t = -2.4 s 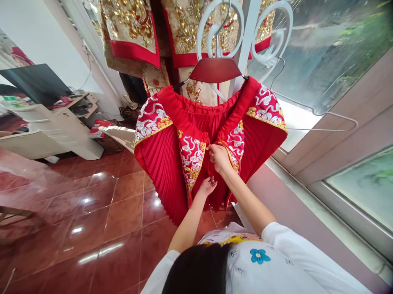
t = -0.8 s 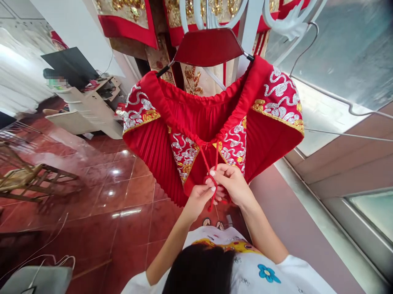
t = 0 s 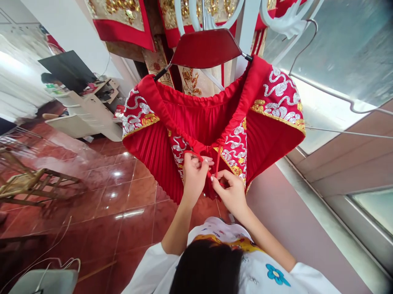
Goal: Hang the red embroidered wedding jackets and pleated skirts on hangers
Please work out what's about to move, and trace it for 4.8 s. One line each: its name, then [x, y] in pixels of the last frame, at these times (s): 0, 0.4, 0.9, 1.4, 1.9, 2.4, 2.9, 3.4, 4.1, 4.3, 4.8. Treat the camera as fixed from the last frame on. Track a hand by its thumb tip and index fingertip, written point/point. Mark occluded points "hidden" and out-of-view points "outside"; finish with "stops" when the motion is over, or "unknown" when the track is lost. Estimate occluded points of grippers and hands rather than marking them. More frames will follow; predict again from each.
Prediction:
left hand: [209, 159]/[200, 158] [201, 165]/[200, 168] [134, 176]/[146, 180] [196, 168]/[201, 170] [158, 130]/[155, 142] [203, 133]/[199, 128] [192, 122]/[187, 121] [169, 131]/[168, 129] [210, 102]/[206, 107] [206, 108]/[205, 111] [180, 115]/[179, 121]
right hand: [214, 178]/[216, 184] [214, 179]/[216, 182] [209, 180]/[218, 185] [209, 175]/[215, 180] [252, 132]/[250, 133] [221, 127]/[220, 120] [222, 119]/[225, 127] [248, 105]/[256, 115] [211, 100]/[201, 99] [208, 99]/[202, 107] [231, 109]/[230, 112]

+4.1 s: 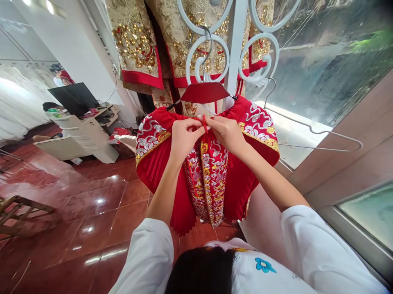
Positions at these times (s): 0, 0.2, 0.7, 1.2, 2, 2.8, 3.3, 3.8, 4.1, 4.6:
red pleated embroidered skirt: [206, 159] [207, 160] [206, 159] [206, 161] [207, 159] [207, 162] [205, 164] [205, 161] [194, 162] [194, 162]
left hand: [209, 126]/[205, 129] [206, 130]/[205, 133] [183, 136]/[183, 141] [193, 129]/[182, 130] [194, 131]/[187, 131] [166, 120]/[166, 114] [165, 115]/[167, 112] [165, 117]/[160, 118] [206, 156]/[210, 150] outside
right hand: [209, 124]/[201, 124] [208, 124]/[202, 130] [224, 131]/[224, 133] [225, 131]/[227, 131] [222, 125]/[234, 129] [243, 111]/[243, 105] [250, 110]/[255, 104] [246, 113]/[247, 113] [276, 160]/[275, 149] outside

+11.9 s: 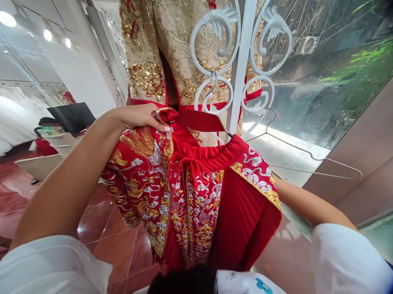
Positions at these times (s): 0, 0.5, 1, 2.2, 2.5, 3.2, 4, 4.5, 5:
red pleated embroidered skirt: [215, 200] [215, 200] [215, 200] [215, 200] [215, 200] [235, 206] hidden hidden [207, 200]
red embroidered wedding jacket: [144, 180] [146, 173] [165, 183] [176, 186] [179, 189] [185, 168] [183, 181] [184, 178] [191, 178]
left hand: [169, 132]/[171, 127] [169, 133]/[173, 127] [176, 144]/[181, 140] [275, 119]/[265, 118] [274, 121]/[262, 121] [314, 159]/[320, 146] unknown

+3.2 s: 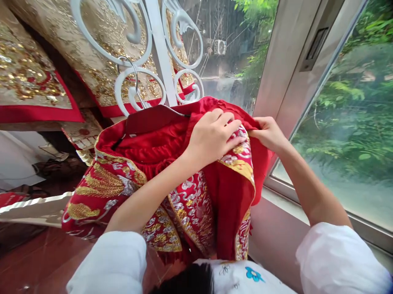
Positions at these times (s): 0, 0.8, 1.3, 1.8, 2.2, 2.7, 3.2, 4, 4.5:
red pleated embroidered skirt: [200, 196] hidden hidden [168, 206] stops
red embroidered wedding jacket: [132, 184] [135, 198] [138, 194] [148, 190] [152, 192] [160, 193] [162, 193] [164, 184] [173, 180]
right hand: [242, 132]/[241, 132] [207, 191]/[204, 165] [217, 136]/[214, 128] [224, 145]/[221, 137] [200, 126]/[196, 121] [207, 125]/[210, 135] [197, 126]/[196, 136] [197, 171]/[201, 167] [182, 186]/[187, 191]

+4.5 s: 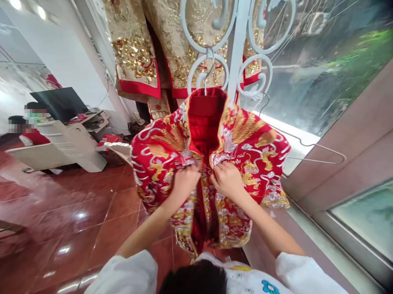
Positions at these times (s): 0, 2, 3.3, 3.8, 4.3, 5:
red embroidered wedding jacket: [208, 163] [200, 172] [203, 157] [205, 156] [204, 151] [205, 157]
left hand: [196, 172]/[194, 174] [164, 124]/[162, 136] [194, 206]/[188, 202] unknown
right hand: [214, 172]/[216, 178] [253, 113]/[262, 132] [226, 196]/[226, 200] [205, 194]/[206, 198] [223, 222]/[226, 216] [220, 235]/[221, 227]

